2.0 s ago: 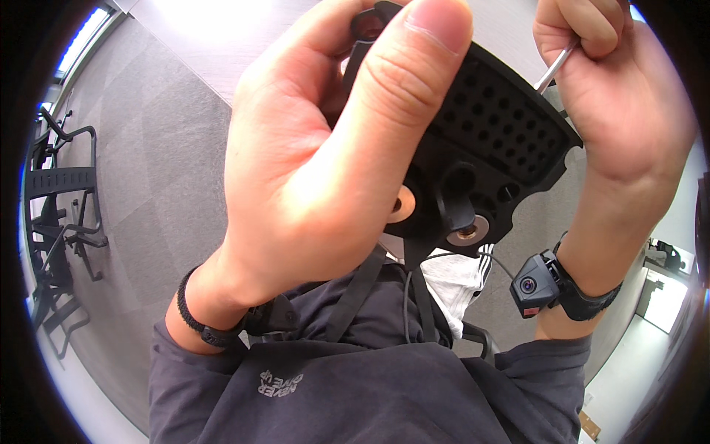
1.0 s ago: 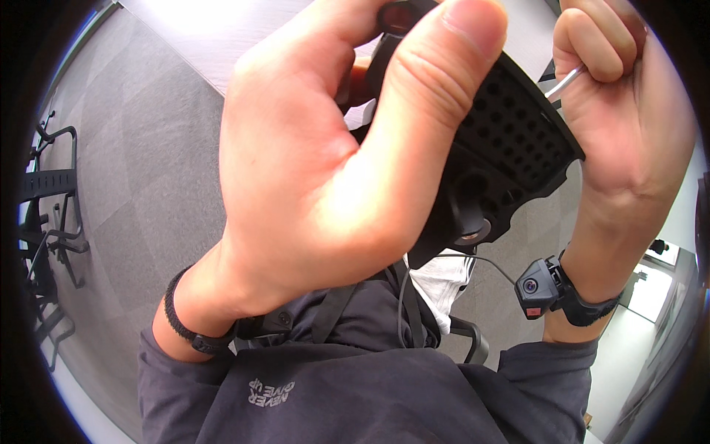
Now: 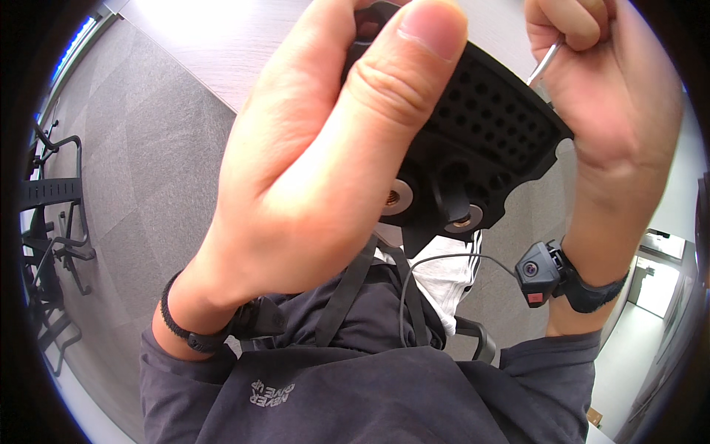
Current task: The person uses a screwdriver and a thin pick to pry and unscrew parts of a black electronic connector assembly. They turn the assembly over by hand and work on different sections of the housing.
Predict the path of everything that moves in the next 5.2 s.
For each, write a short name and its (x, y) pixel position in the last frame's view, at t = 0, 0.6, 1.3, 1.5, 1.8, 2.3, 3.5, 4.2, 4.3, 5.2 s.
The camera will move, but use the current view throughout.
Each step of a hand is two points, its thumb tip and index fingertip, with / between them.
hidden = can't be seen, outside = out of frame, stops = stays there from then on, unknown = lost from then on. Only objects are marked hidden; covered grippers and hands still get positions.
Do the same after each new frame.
yellow-handled flathead screwdriver: (559, 42) (568, 70) (561, 59) (563, 54) (563, 59) (561, 62) hidden (542, 62) (544, 61) (581, 68)
left hand: (385, 23)/(440, 57) (392, 62)/(444, 82) unknown

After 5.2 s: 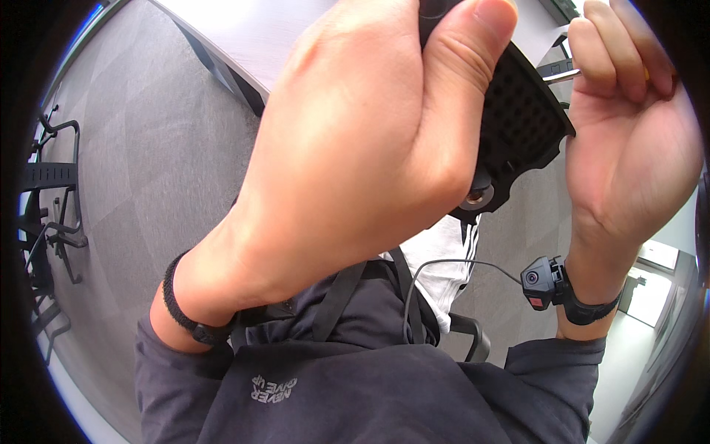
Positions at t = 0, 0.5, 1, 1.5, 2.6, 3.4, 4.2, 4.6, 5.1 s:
black connector assembly with green seal: hidden hidden (467, 125) (447, 129) (453, 124) (454, 122) (436, 84) (417, 62) (425, 65)
yellow-handled flathead screwdriver: (582, 72) (554, 88) (630, 171) (642, 158) (651, 202) (617, 73) outside outside outside

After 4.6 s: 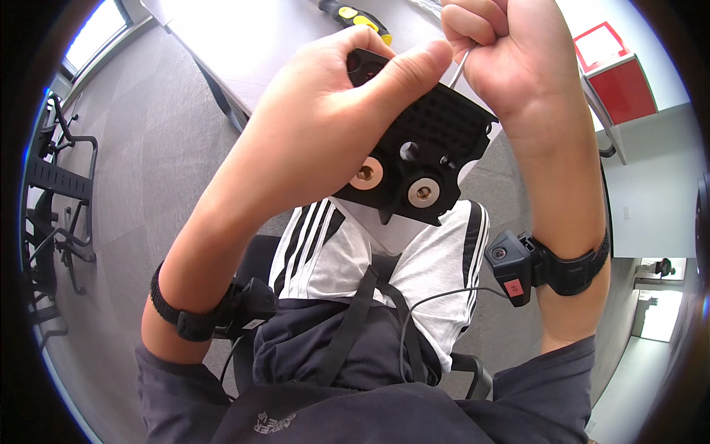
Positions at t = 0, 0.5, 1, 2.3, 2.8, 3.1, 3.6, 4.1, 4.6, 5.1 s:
black connector assembly with green seal: (416, 139) (421, 144) (448, 177) (432, 201) (434, 191) (434, 184) (428, 188) (422, 193) (433, 195) (436, 190)
yellow-handled flathead screwdriver: (469, 50) (471, 65) (505, 78) (560, 274) (585, 137) (552, 98) (590, 178) (587, 238) (577, 240) (589, 241)
left hand: (444, 59)/(406, 91) (455, 64)/(404, 103) (476, 106)/(413, 113) (439, 242)/(420, 168) (447, 220)/(409, 172) (447, 216)/(408, 168) (438, 213)/(401, 171) (428, 242)/(428, 155) (431, 248)/(428, 162) (425, 223)/(425, 166)
right hand: outside outside/(505, 10) outside/(564, 30) (676, 330)/(590, 321) unknown

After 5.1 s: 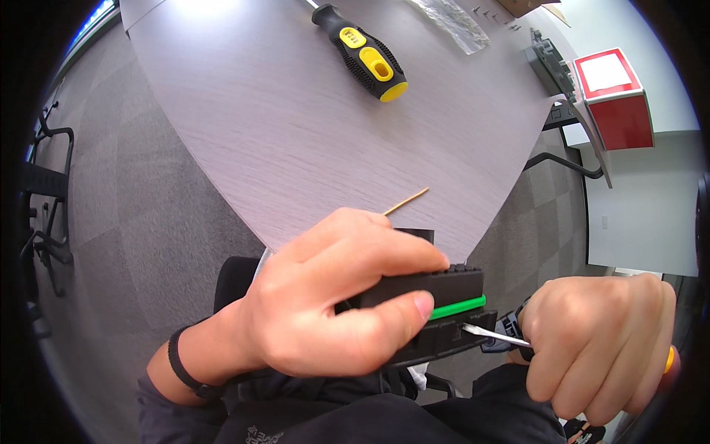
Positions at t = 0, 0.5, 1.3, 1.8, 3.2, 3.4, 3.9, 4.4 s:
black connector assembly with green seal: (437, 309) (437, 306) (432, 310) (432, 313) (433, 316) (434, 318) (425, 320) (425, 318)
yellow-handled flathead screwdriver: (571, 351) (572, 349) (560, 337) (562, 345) (545, 364) (593, 353) (563, 369) (549, 361)
left hand: (419, 326)/(433, 302) (422, 328)/(437, 300) (417, 332)/(430, 305) (415, 346)/(437, 304) (420, 331)/(434, 307) (418, 343)/(427, 309) (423, 351)/(431, 294) (431, 340)/(432, 288)
right hand: (594, 400)/(611, 360) (596, 397)/(611, 355) (648, 353)/(603, 337) (645, 359)/(603, 341) (639, 395)/(591, 369) (637, 377)/(610, 348) (621, 391)/(612, 341) (618, 411)/(599, 369)

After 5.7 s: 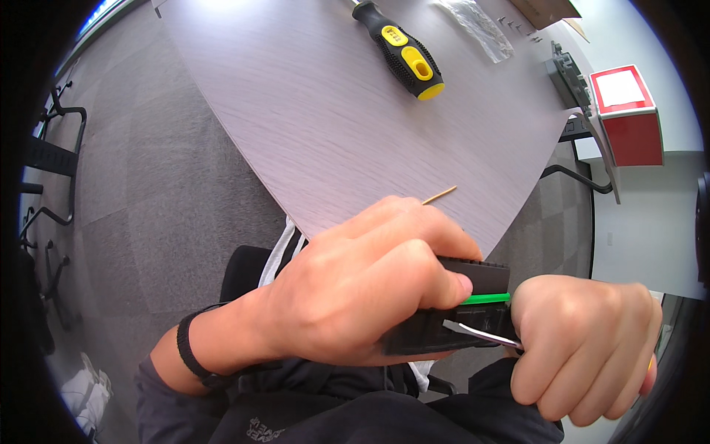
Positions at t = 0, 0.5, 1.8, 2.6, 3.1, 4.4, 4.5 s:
black connector assembly with green seal: (457, 311) (452, 305) (452, 317) (452, 300) (448, 263) (483, 230) (482, 229)
yellow-handled flathead screwdriver: (555, 353) hidden (541, 350) (610, 334) (581, 241) (592, 115) (591, 115)
left hand: (461, 336)/(464, 283) (450, 336)/(459, 282) (452, 329)/(453, 292) (455, 331)/(468, 269) (447, 313)/(458, 230) (430, 313)/(418, 249) (430, 315)/(418, 251)

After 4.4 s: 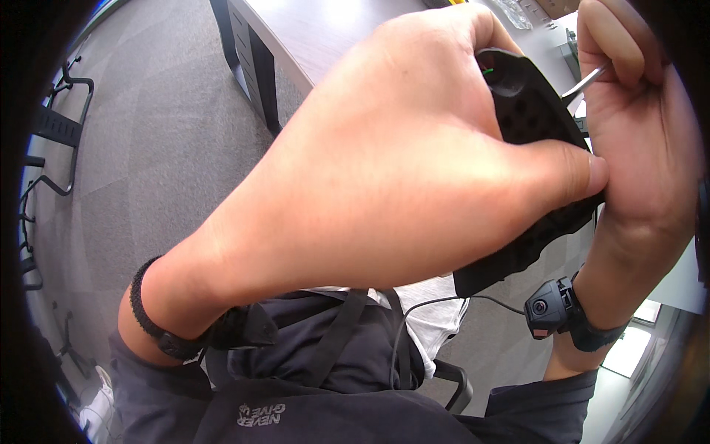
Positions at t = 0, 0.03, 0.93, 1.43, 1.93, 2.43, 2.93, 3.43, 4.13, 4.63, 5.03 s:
black connector assembly with green seal: (538, 128) (537, 126) (532, 160) (509, 177) (503, 193) (506, 200) (497, 200) (497, 187) (509, 182) (491, 179) (496, 178)
yellow-handled flathead screwdriver: (610, 64) (610, 65) (611, 107) (665, 112) (668, 117) (663, 137) (671, 169) (684, 190) (680, 227) (666, 173) (636, 110)
left hand: (478, 241)/(479, 138) (478, 243)/(479, 139) (524, 228)/(523, 127) (518, 224)/(507, 138) (512, 248)/(515, 162) (523, 251)/(507, 170) (501, 239)/(494, 173) (512, 234)/(496, 158) (505, 224)/(504, 155) stops

